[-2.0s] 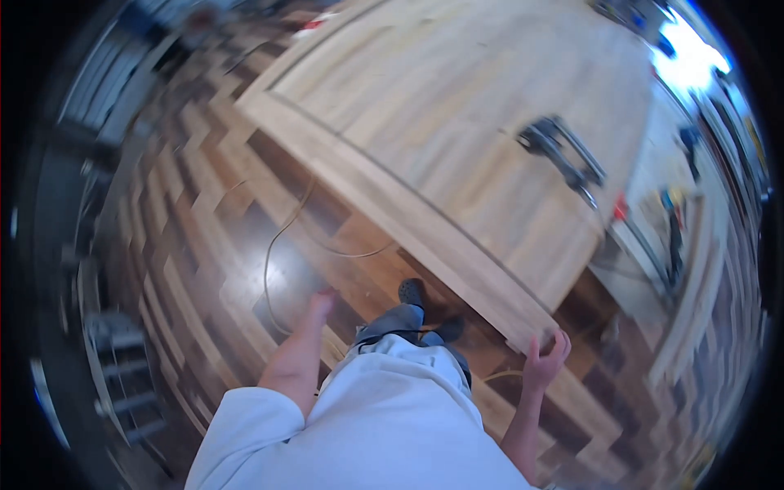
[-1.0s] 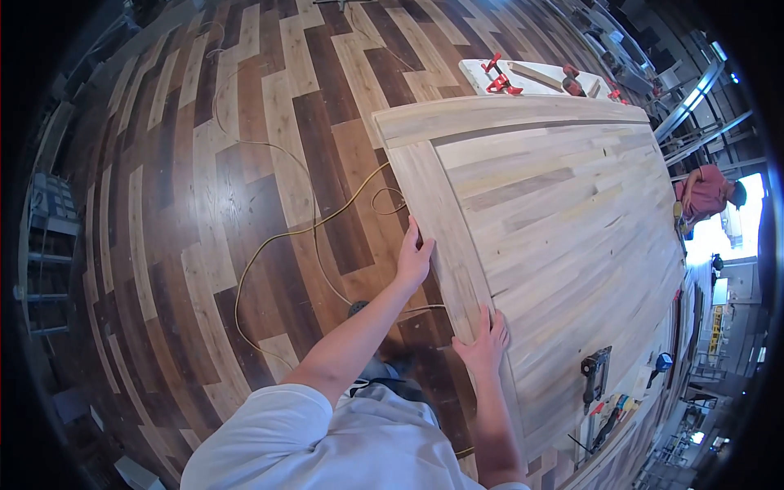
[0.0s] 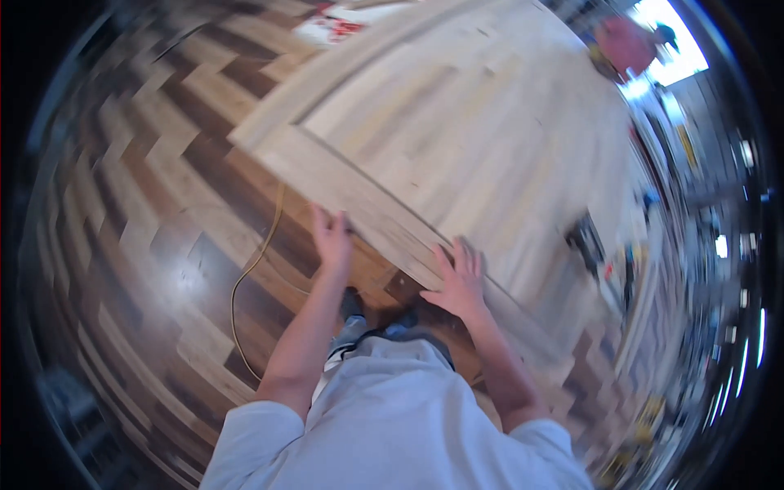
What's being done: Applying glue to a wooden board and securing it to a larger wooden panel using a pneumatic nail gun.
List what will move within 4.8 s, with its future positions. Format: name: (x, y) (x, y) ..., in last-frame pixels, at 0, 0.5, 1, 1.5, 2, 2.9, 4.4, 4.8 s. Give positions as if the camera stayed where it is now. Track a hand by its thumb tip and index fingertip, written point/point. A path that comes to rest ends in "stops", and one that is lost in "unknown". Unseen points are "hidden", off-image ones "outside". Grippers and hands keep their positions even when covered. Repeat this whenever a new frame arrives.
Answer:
long wooden board: (423, 255) (383, 235) (373, 218) (447, 280) (446, 277) (446, 277) (369, 218) (363, 219)
left hand: (344, 216)/(320, 205) (327, 207)/(310, 193) (324, 195)/(304, 182) (327, 260)/(305, 247) (354, 381)/(350, 376) (350, 380)/(338, 372) (298, 172)/(303, 165) (296, 173)/(302, 167)
right hand: (432, 294)/(441, 248) (451, 310)/(463, 271) (437, 321)/(451, 289) (528, 339)/(544, 324) (567, 247)/(581, 233) (562, 266)/(574, 252) (340, 208)/(333, 161) (340, 208)/(334, 161)

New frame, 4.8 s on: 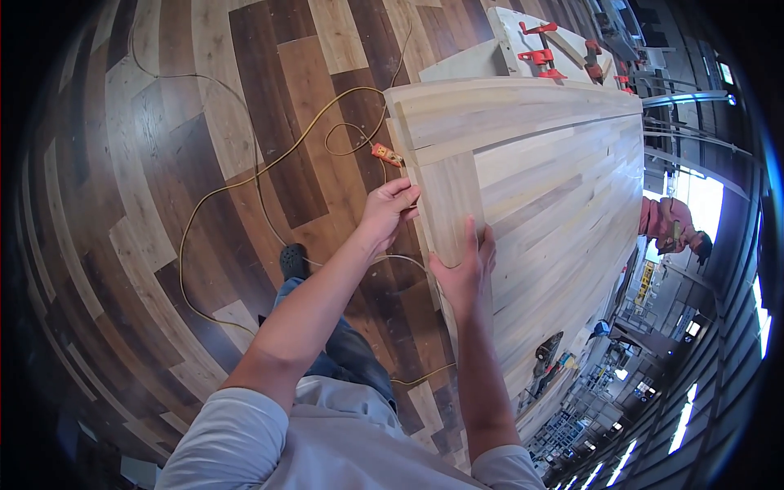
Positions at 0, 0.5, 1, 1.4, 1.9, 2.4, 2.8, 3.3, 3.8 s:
long wooden board: (466, 296) (467, 300) (468, 291) (492, 302) (494, 314) (476, 325) (475, 323) (474, 323) (485, 303)
left hand: (416, 186)/(422, 180) (412, 183)/(419, 180) (394, 171)/(404, 170) (404, 184)/(408, 182) (395, 171)/(394, 172) (371, 159)/(386, 162) (370, 149)/(396, 152) (370, 154)/(391, 155) (400, 170)/(409, 164)
right hand: (438, 257)/(473, 217) (433, 256)/(471, 217) (425, 249)/(467, 210) (425, 252)/(467, 217) (420, 251)/(461, 216) (417, 248)/(460, 212) (414, 247)/(456, 208) (414, 247)/(457, 209) (429, 242)/(474, 213)

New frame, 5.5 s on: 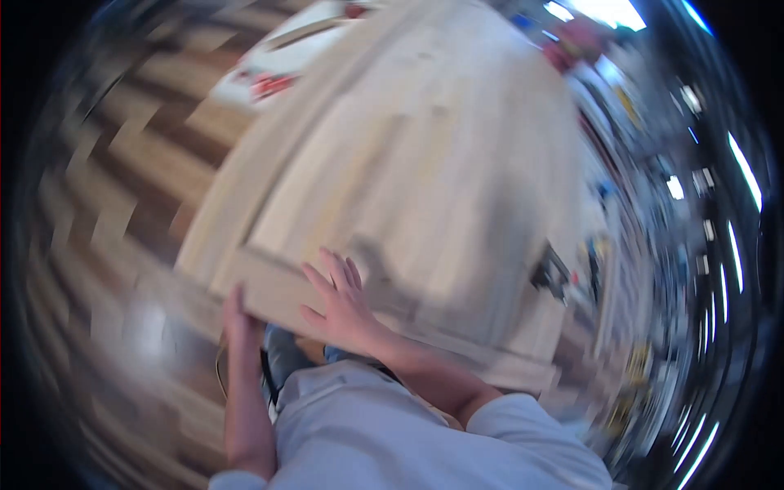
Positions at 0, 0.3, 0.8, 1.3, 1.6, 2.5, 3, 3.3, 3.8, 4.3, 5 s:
black pneumatic nail gun: (550, 272) (550, 272) (548, 267) (522, 269) (465, 252) (341, 304) (261, 289) (258, 287) (281, 253) (286, 248) (454, 367)
long wooden board: (398, 333) (377, 342) (389, 332) (386, 329) (373, 335) (356, 348) (359, 353) (358, 350) (347, 340) (345, 338) (384, 337)
left hand: (234, 286)/(243, 280) (211, 288)/(221, 277) (230, 278)/(237, 271) (240, 277)/(248, 274) (249, 275)/(256, 272) (262, 295)/(267, 284) (286, 300)/(277, 287) (287, 302)/(278, 288) (283, 298)/(277, 288) (284, 300)/(276, 289) (316, 334)/(332, 285)
right hand: (308, 304)/(311, 261) (519, 278)/(532, 263) (552, 292)/(555, 270) (525, 287)/(535, 269) (474, 276)/(481, 270) (358, 346)/(351, 311) (273, 320)/(280, 309) (271, 317)/(275, 308) (289, 283)/(298, 271) (296, 279)/(306, 268) (455, 394)/(458, 383)

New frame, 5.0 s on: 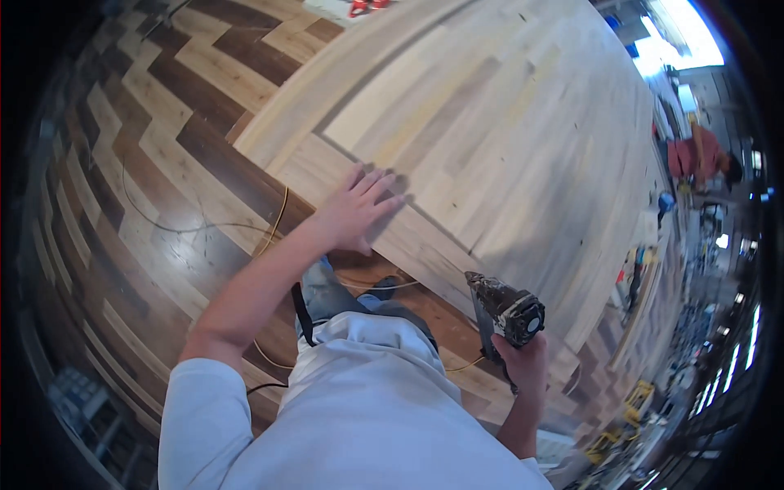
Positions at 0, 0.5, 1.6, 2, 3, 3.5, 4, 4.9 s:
black pneumatic nail gun: (505, 312) (527, 357) (513, 373) (508, 399) (513, 420) (514, 405) (498, 384) (500, 322)
long wooden board: (441, 263) (437, 261) (450, 259) (447, 256) (446, 245) (446, 245) (437, 258) (448, 256)
left hand: (369, 246)/(401, 195) (362, 242)/(411, 202) (433, 287)/(469, 266) (430, 278)/(468, 261) (430, 278)/(466, 255) (442, 290)/(467, 256) (439, 297)/(462, 263) (442, 297)/(464, 263)
right hand: (497, 343)/(503, 332) (515, 380)/(525, 365) (505, 397)/(514, 383) (501, 418)/(511, 402) (502, 437)/(513, 424) (503, 422)/(514, 404) (500, 402)/(504, 383) (503, 345)/(510, 334)

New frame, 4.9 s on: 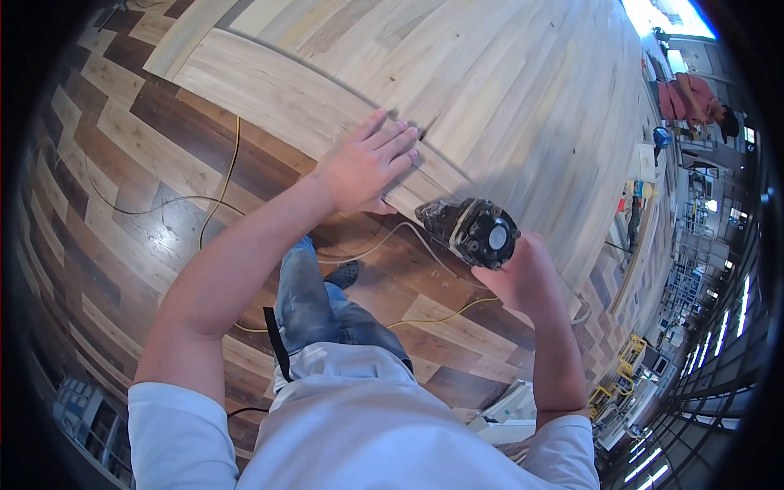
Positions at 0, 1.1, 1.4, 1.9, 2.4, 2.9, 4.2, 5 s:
black pneumatic nail gun: (470, 230) (617, 344) (605, 373) (523, 381) (513, 385) (504, 388) (553, 359) (560, 319)
long wooden board: (404, 171) (460, 210) (460, 210) (460, 210) (460, 210) (460, 210) (460, 210) (469, 221)
left hand: (387, 209)/(412, 156) (404, 215)/(425, 158) (482, 282)/(510, 257) (536, 308)/(557, 296) (539, 307)/(559, 297) (539, 309)/(558, 295) (533, 309)/(558, 293) (540, 312)/(562, 299)
right hand: (478, 266)/(488, 250) (603, 365)/(614, 359) (599, 373)/(598, 374) (517, 385)/(524, 383) (504, 392)/(513, 387) (493, 398)/(506, 392) (550, 358)/(546, 360) (549, 319)/(550, 319)

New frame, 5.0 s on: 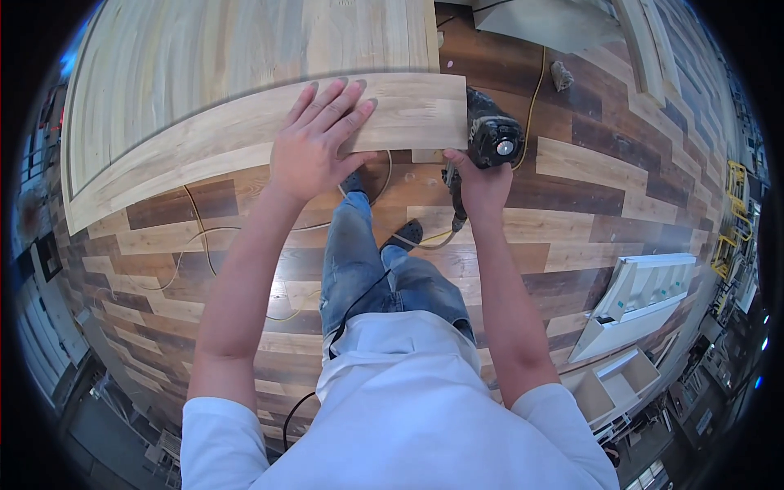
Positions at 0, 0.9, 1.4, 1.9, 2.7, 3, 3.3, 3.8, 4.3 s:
black pneumatic nail gun: (486, 137) (488, 138) (584, 146) (464, 121) (462, 125) (462, 125) (465, 116) (478, 109) (486, 120)
long wooden board: (227, 135) (221, 132) (232, 130) (224, 134) (221, 133) (226, 132) (233, 129) (258, 126) (231, 129)
left hand: (367, 153)/(374, 103) (364, 149)/(373, 100) (368, 151)/(374, 98) (372, 154)/(375, 100) (383, 152)/(376, 98) (389, 150)/(378, 99) (380, 148)/(377, 94) (381, 144)/(378, 90) (387, 148)/(376, 98)
right hand: (448, 151)/(468, 150) (450, 151)/(471, 149) (559, 175)/(579, 150) (489, 164)/(492, 137) (491, 165)/(489, 135) (491, 164)/(487, 134) (489, 159)/(489, 120) (500, 150)/(512, 99) (509, 155)/(513, 120)

